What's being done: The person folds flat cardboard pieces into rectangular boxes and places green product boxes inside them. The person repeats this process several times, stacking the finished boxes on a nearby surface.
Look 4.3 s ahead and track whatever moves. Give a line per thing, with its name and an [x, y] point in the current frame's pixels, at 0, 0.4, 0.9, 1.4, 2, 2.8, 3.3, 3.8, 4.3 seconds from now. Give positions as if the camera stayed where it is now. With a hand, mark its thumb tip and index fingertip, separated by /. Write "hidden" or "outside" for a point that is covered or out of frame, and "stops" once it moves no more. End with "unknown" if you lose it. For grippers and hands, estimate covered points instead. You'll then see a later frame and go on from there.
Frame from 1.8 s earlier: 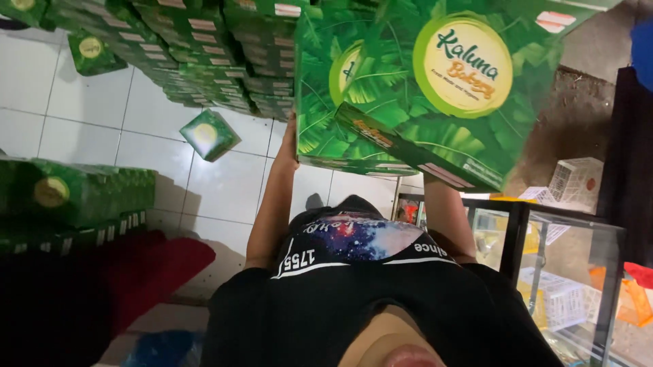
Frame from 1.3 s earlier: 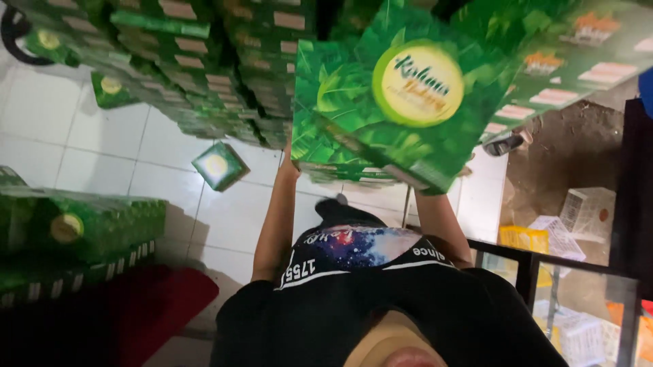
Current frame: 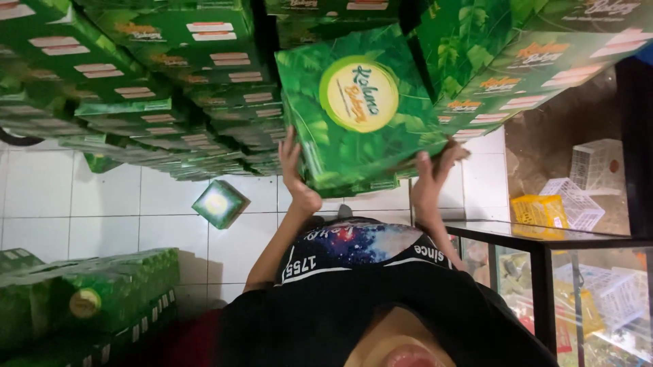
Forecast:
stack of green Kaluna Bakery boxes: [359, 112] [338, 122] [346, 143] [352, 149] [337, 146] [261, 222] [130, 281] stops
left hand: [313, 190]/[298, 143] [289, 221]/[255, 183] [313, 208]/[293, 181] [314, 212]/[311, 195] [310, 206]/[303, 190] [242, 208]/[227, 184] [221, 226]/[189, 209] [192, 208]/[195, 202] [279, 219]/[276, 217]
right hand: [430, 155]/[450, 137] [423, 195]/[428, 189] [358, 222]/[356, 210] [350, 233]/[343, 226] [330, 217]/[331, 202] [331, 232]/[307, 212] [286, 260]/[267, 242] [275, 256]/[271, 235] [343, 249]/[346, 226]

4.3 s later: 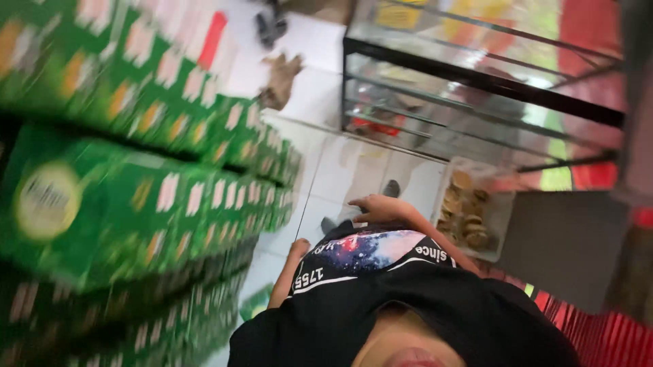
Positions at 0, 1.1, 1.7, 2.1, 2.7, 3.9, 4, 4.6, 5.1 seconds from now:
flat grey cardboard box blank: hidden [609, 100] [609, 100] [623, 101] [623, 98] [576, 125] [580, 134] [554, 132] [560, 110]
left hand: [315, 242]/[313, 242] [479, 136]/[484, 131] [458, 140]/[498, 132] [462, 141]/[503, 127] [429, 121]/[435, 122] [466, 130]/[476, 99] [469, 133]/[477, 104] [460, 134]/[459, 136] [471, 118]/[482, 107]
right hand: [354, 221]/[349, 203] [491, 148]/[524, 133] [508, 149]/[524, 143] [512, 126]/[535, 134] [569, 128]/[567, 138] [591, 210]/[590, 216] [590, 223]/[593, 222] [576, 197]/[580, 209] [542, 171]/[560, 165]

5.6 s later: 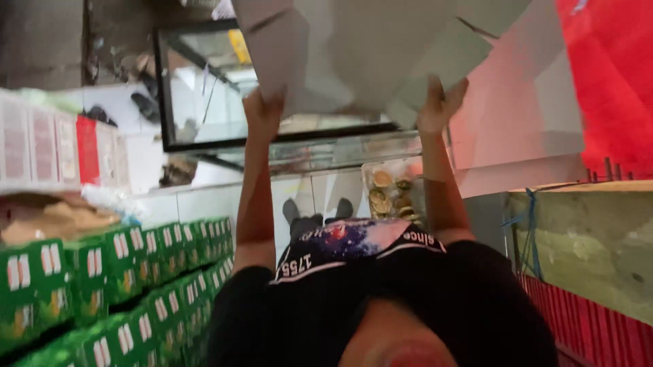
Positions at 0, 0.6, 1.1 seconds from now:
flat grey cardboard box blank: [367, 56] [323, 80] [334, 95]
left hand: [282, 95]/[281, 90] [267, 119]/[261, 108] [291, 162]/[280, 150]
right hand: [434, 79]/[457, 68] [380, 88]/[387, 86] [390, 137]/[403, 130]

